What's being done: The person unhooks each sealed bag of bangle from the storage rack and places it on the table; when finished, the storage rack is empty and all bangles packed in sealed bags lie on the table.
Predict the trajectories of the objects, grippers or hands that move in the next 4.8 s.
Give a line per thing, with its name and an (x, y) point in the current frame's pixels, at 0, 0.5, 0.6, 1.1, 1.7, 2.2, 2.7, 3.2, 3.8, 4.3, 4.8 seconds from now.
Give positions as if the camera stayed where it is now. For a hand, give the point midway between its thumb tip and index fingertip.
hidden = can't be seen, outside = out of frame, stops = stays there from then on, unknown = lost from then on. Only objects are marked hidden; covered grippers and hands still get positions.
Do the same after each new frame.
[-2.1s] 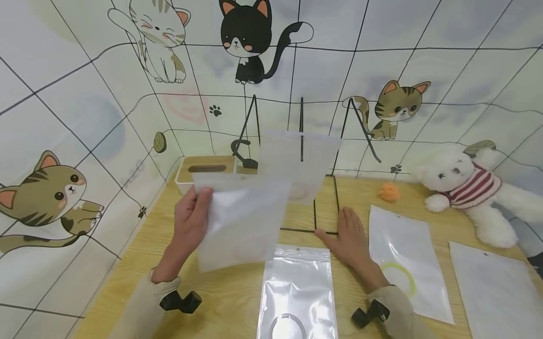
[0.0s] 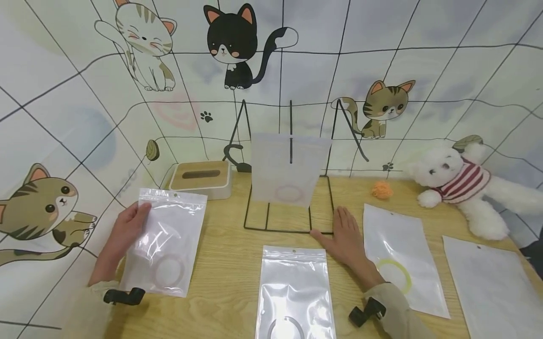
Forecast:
left hand: (153, 206) (161, 204) (161, 204) (162, 205) (163, 206) (164, 206) (165, 207) (167, 201) (186, 189) (227, 180) (250, 169)

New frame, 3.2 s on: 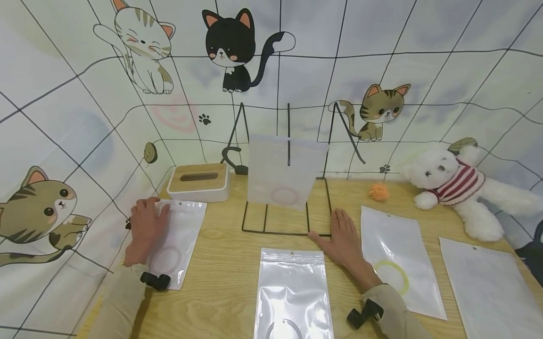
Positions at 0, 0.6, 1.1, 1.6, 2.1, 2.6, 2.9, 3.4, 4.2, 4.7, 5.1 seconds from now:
left hand: (165, 204) (184, 191) (225, 182) (248, 171) (260, 148) (269, 152) (269, 152) (269, 151) (269, 153) (270, 154) (270, 157)

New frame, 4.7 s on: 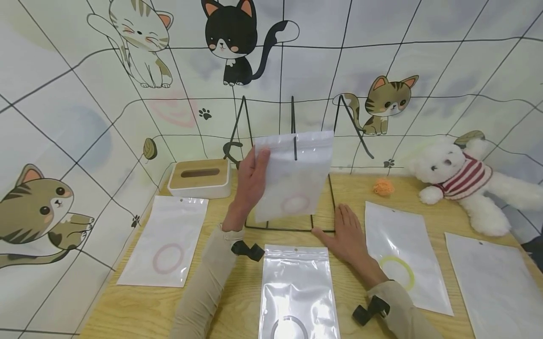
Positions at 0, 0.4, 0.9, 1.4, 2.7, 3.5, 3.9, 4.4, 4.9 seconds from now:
sealed bag with mauve bangle: (291, 175) (292, 178) (292, 184) (290, 187) (280, 210) (234, 235) (219, 241) (216, 237) (219, 250)
left hand: (273, 150) (273, 153) (272, 158) (271, 161) (254, 181) (206, 208) (195, 210) (194, 201) (204, 207)

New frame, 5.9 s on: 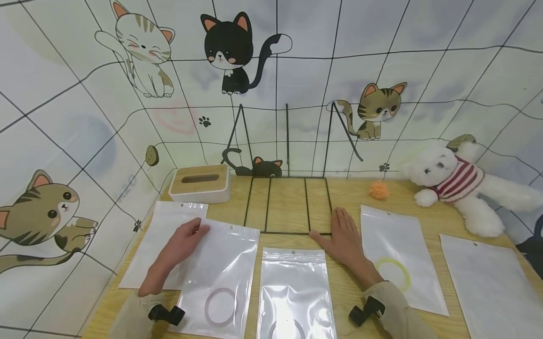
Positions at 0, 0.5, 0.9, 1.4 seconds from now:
sealed bag with mauve bangle: (218, 277) (220, 286) stops

